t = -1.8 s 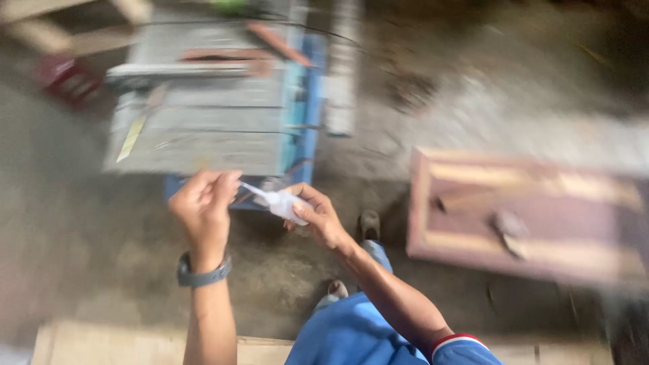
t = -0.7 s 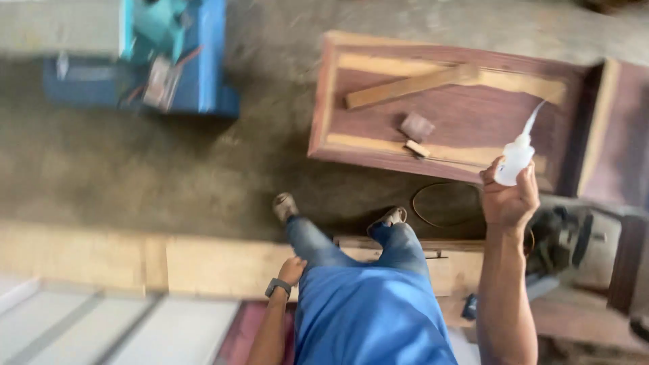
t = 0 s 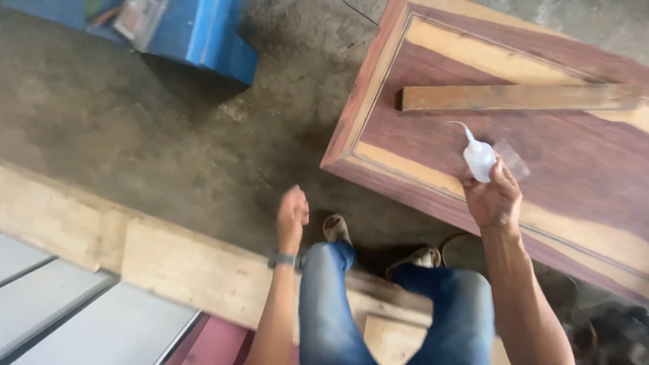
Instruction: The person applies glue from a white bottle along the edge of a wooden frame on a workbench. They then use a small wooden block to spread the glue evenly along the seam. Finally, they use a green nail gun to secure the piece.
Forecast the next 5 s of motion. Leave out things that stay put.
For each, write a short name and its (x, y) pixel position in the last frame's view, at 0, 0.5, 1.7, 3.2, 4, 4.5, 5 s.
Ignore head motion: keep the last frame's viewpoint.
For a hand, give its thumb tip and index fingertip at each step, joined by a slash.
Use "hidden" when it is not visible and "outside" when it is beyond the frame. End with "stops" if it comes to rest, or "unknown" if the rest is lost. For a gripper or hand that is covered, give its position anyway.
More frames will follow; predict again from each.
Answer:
white plastic glue bottle: (480, 160) (438, 154) (425, 133) (415, 126) (416, 139) (405, 149) (403, 144)
left hand: (301, 202)/(299, 188) (328, 155)/(329, 144) (351, 161)/(342, 138) (366, 158)/(336, 137) (369, 158)/(353, 143) (305, 195)/(302, 181) (299, 194)/(300, 189)
right hand: (496, 165)/(482, 150) (448, 154)/(445, 154) (444, 128)/(424, 127) (419, 126)/(414, 119) (414, 135)/(416, 134) (396, 151)/(403, 146) (394, 146)/(401, 141)

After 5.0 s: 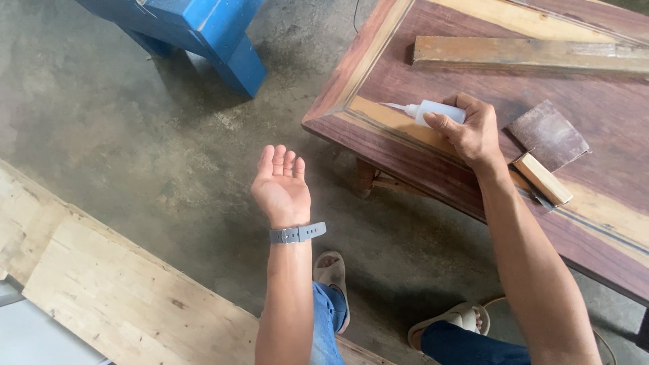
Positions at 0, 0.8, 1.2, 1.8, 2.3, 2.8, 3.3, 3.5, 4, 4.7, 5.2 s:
white plastic glue bottle: (438, 114) (441, 110) (439, 112) (459, 84) (480, 76) (480, 77) (482, 77) (483, 77) (478, 77) (435, 93) (438, 91)
left hand: (264, 152)/(268, 148) (267, 152)/(272, 147) (272, 154)/(277, 147) (290, 139)/(291, 123) (342, 120)/(360, 108) (359, 146)/(365, 132) (355, 133)/(352, 94) (363, 137)/(363, 100) (364, 137)/(363, 100) (258, 148)/(266, 145) (267, 147)/(280, 145)
right hand: (424, 115)/(435, 110) (426, 112)/(442, 105) (424, 114)/(442, 109) (456, 83)/(465, 85) (486, 70)/(490, 86) (486, 72)/(490, 87) (489, 72)/(491, 87) (489, 70)/(489, 85) (491, 66)/(485, 85) (430, 88)/(442, 93) (433, 86)/(442, 90)

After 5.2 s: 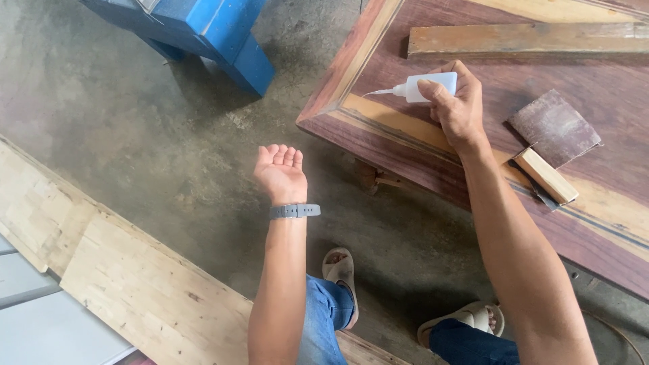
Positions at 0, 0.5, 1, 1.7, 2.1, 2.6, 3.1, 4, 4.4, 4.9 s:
white plastic glue bottle: (429, 87) (427, 88) (425, 88) (427, 87) (429, 89) (483, 101) (501, 131) (499, 131) (471, 133) (459, 137)
left hand: (260, 150)/(274, 147) (262, 149)/(277, 146) (262, 149)/(276, 143) (262, 148)/(276, 144) (261, 149)/(275, 148) (304, 133)/(312, 122) (371, 148)/(380, 135) (376, 148)/(375, 123) (365, 144)/(328, 111) (342, 139)/(305, 140)
right hand: (423, 83)/(435, 86) (420, 82)/(435, 86) (419, 83)/(433, 86) (420, 82)/(431, 83) (422, 83)/(435, 87) (498, 96)/(491, 103) (518, 131)/(506, 132) (514, 128)/(506, 130) (467, 132)/(477, 130) (448, 136)/(462, 131)

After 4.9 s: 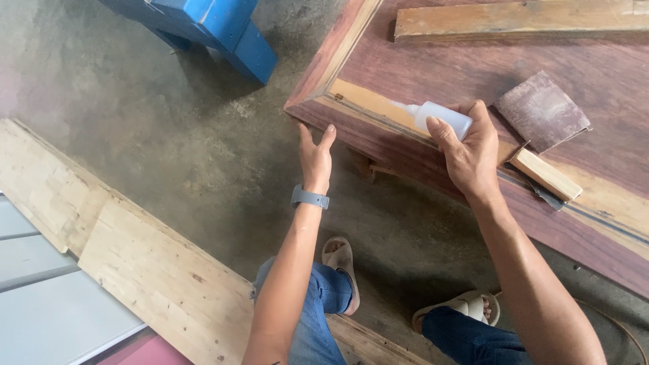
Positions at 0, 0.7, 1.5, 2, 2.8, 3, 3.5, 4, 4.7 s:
white plastic glue bottle: (442, 121) (439, 122) (458, 113) (526, 103) (638, 104) stops
left hand: (331, 124)/(297, 126) (331, 125)/(299, 126) (330, 126)/(284, 117) (381, 172)/(388, 154) (388, 156)/(377, 115) (384, 156)/(367, 124) (389, 155)/(381, 117) (389, 148)/(385, 119) (385, 152)/(371, 108)
right hand: (431, 119)/(446, 114) (429, 120)/(445, 114) (457, 108)/(462, 107) (559, 104)/(519, 99) outside/(622, 96) stops

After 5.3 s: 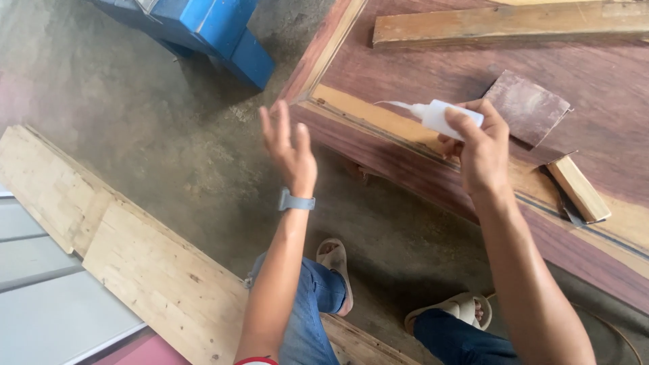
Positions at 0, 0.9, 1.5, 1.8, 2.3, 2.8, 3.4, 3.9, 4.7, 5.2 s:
white plastic glue bottle: (449, 120) (416, 122) (433, 122) (437, 125) (434, 125) (434, 126) (463, 118) (514, 105) stops
left hand: (300, 124)/(280, 101) (285, 119)/(268, 119) (284, 119)/(268, 117) (284, 118)/(268, 116) (283, 118)/(267, 118) (284, 118)/(268, 117) (287, 121)/(262, 104) (369, 155)/(373, 145) (381, 145)/(383, 134) (378, 153)/(379, 142)
right hand: (451, 111)/(452, 111) (408, 118)/(419, 115) (428, 116)/(436, 114) (432, 119)/(438, 117) (430, 120)/(437, 117) (427, 120)/(435, 117) (471, 108)/(469, 108) (534, 105)/(524, 99) (540, 99)/(521, 91) (541, 99)/(522, 93)

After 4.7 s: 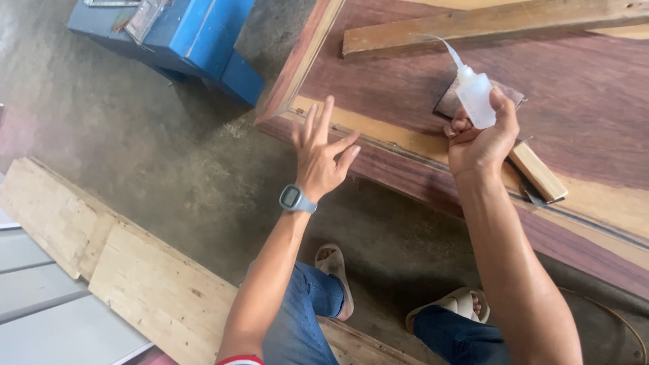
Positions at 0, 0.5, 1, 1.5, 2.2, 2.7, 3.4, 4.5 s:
white plastic glue bottle: (477, 99) (477, 98) (477, 99) (447, 114) (434, 122) (431, 122) (434, 120) (492, 98)
left hand: (358, 145)/(361, 135) (356, 153)/(357, 143) (359, 160)/(359, 145) (315, 164)/(315, 147) (309, 151)/(278, 135) (308, 150)/(277, 135) (309, 151)/(278, 135) (364, 162)/(367, 148)
right hand: (497, 91)/(484, 86) (499, 91)/(485, 87) (499, 92)/(488, 85) (448, 102)/(451, 111) (430, 111)/(437, 112) (428, 114)/(433, 114) (432, 111)/(436, 113) (516, 89)/(490, 91)

